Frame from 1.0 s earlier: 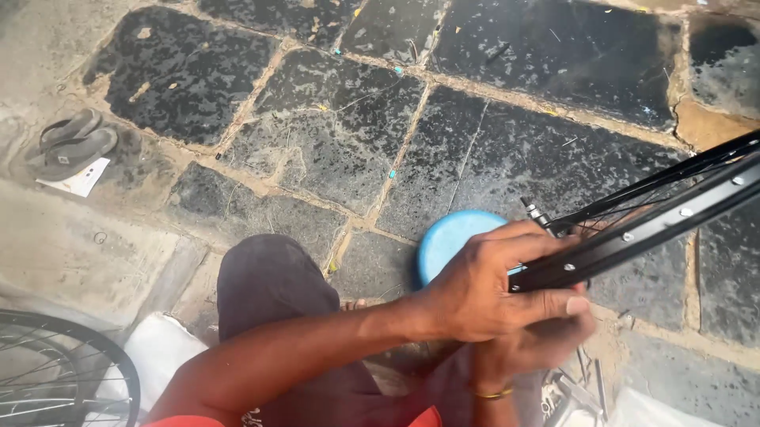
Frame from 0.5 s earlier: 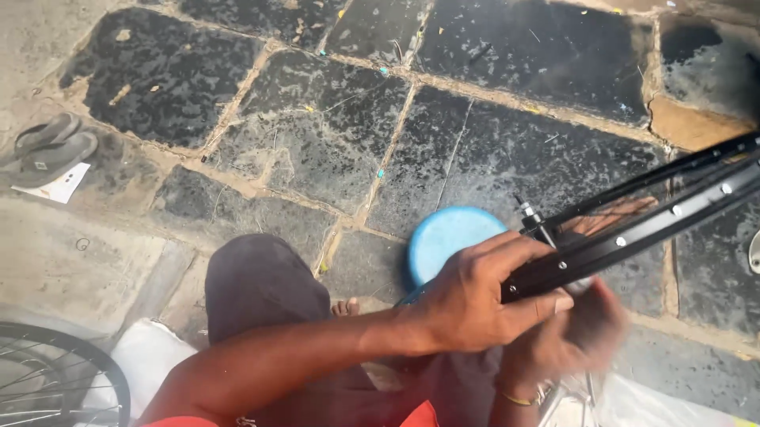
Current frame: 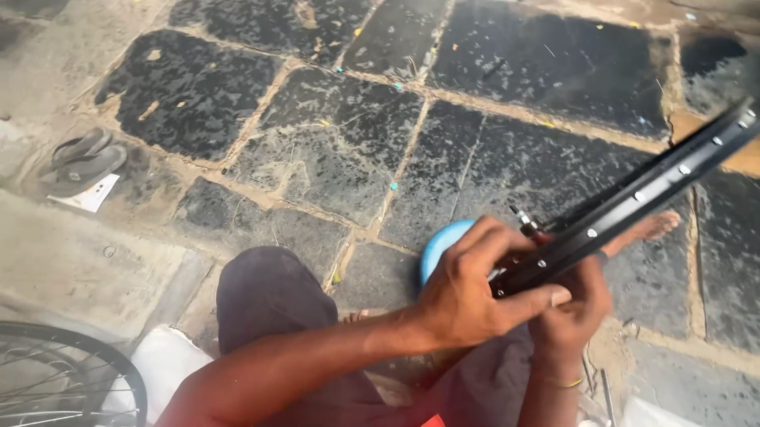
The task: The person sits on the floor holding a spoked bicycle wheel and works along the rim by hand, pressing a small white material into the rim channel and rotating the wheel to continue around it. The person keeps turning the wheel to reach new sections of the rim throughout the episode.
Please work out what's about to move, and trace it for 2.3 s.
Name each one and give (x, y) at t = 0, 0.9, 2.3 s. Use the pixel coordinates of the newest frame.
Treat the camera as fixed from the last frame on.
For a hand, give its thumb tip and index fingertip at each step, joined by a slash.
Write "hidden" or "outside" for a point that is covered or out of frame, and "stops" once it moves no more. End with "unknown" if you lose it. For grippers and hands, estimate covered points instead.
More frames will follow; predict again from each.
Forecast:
right hand: (537, 275)/(541, 235) (552, 273)/(580, 244) (562, 289)/(558, 232)

